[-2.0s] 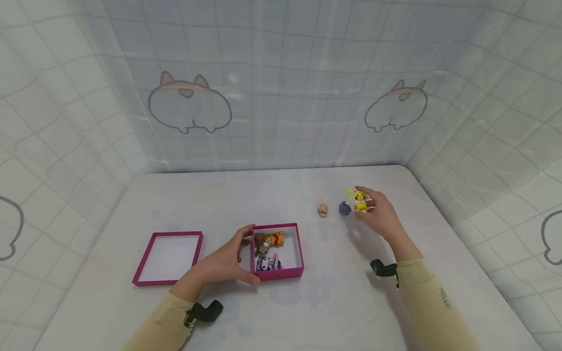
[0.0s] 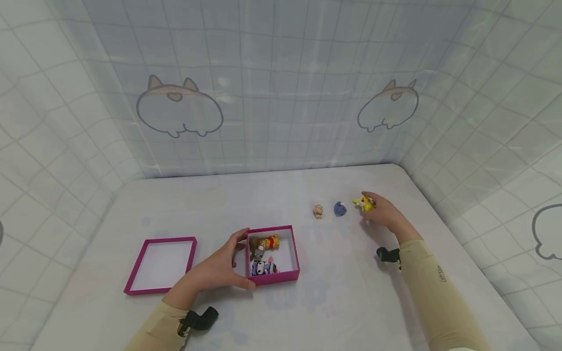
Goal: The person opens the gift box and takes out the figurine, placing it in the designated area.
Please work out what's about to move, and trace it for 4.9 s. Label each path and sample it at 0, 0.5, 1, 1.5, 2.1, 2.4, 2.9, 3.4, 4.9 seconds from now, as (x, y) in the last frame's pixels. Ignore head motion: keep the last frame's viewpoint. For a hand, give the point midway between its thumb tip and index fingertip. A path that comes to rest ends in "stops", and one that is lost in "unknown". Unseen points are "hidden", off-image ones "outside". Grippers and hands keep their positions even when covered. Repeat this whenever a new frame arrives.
right hand: (357, 205) (362, 203) (357, 194) (327, 198) (304, 212) (291, 224) (278, 241) (265, 254) (260, 271)

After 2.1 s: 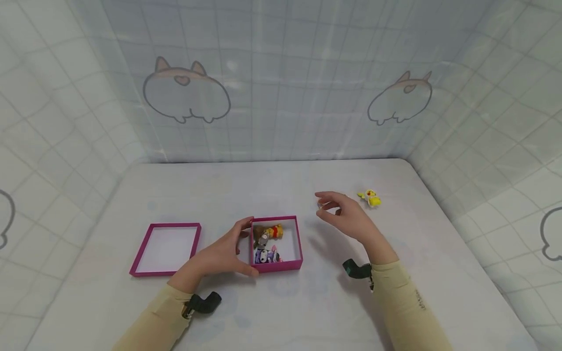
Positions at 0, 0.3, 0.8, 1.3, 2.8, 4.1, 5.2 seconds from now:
purple and black Kuromi figurine: (266, 256) (266, 256) (266, 256) (266, 256) (267, 259) (274, 234) (298, 216)
right hand: (309, 205) (295, 216) (282, 233) (268, 244) (263, 261) (262, 240) (285, 221)

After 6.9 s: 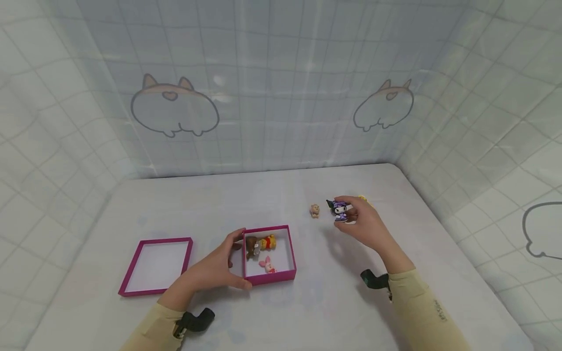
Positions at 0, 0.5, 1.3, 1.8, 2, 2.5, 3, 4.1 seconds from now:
purple and black Kuromi figurine: (339, 211) (362, 203) (382, 197) (392, 197) (393, 198) (390, 198) (388, 198) (382, 194)
right hand: (329, 213) (354, 204) (375, 198) (385, 196) (385, 198) (382, 198) (381, 198) (362, 179)

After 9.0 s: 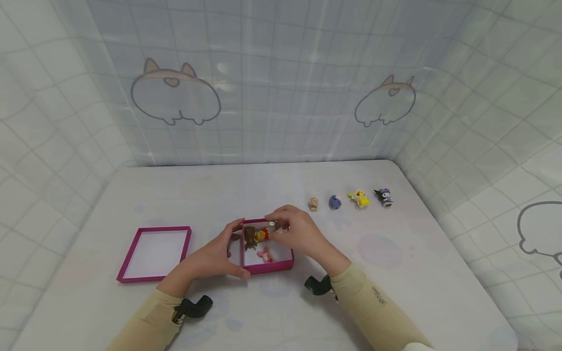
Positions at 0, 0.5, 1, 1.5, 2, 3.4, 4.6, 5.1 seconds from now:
small grey and white figurine: (271, 227) (302, 220) (315, 222) (320, 224) (319, 226) stops
right hand: (259, 229) (290, 221) (305, 223) (310, 226) (309, 228) (310, 219) (265, 224) (255, 237)

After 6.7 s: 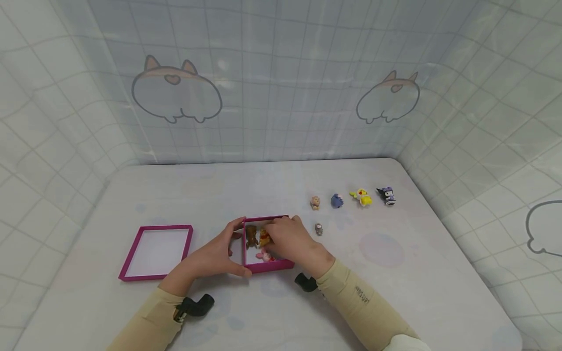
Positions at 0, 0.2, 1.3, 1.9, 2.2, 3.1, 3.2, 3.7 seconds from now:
Winnie the Pooh figurine: (265, 239) (264, 240) (270, 224) (284, 220) (293, 218) (331, 215) (333, 215) (342, 215)
right hand: (255, 244) (254, 245) (259, 227) (272, 223) (282, 221) (321, 217) (324, 216) (332, 217)

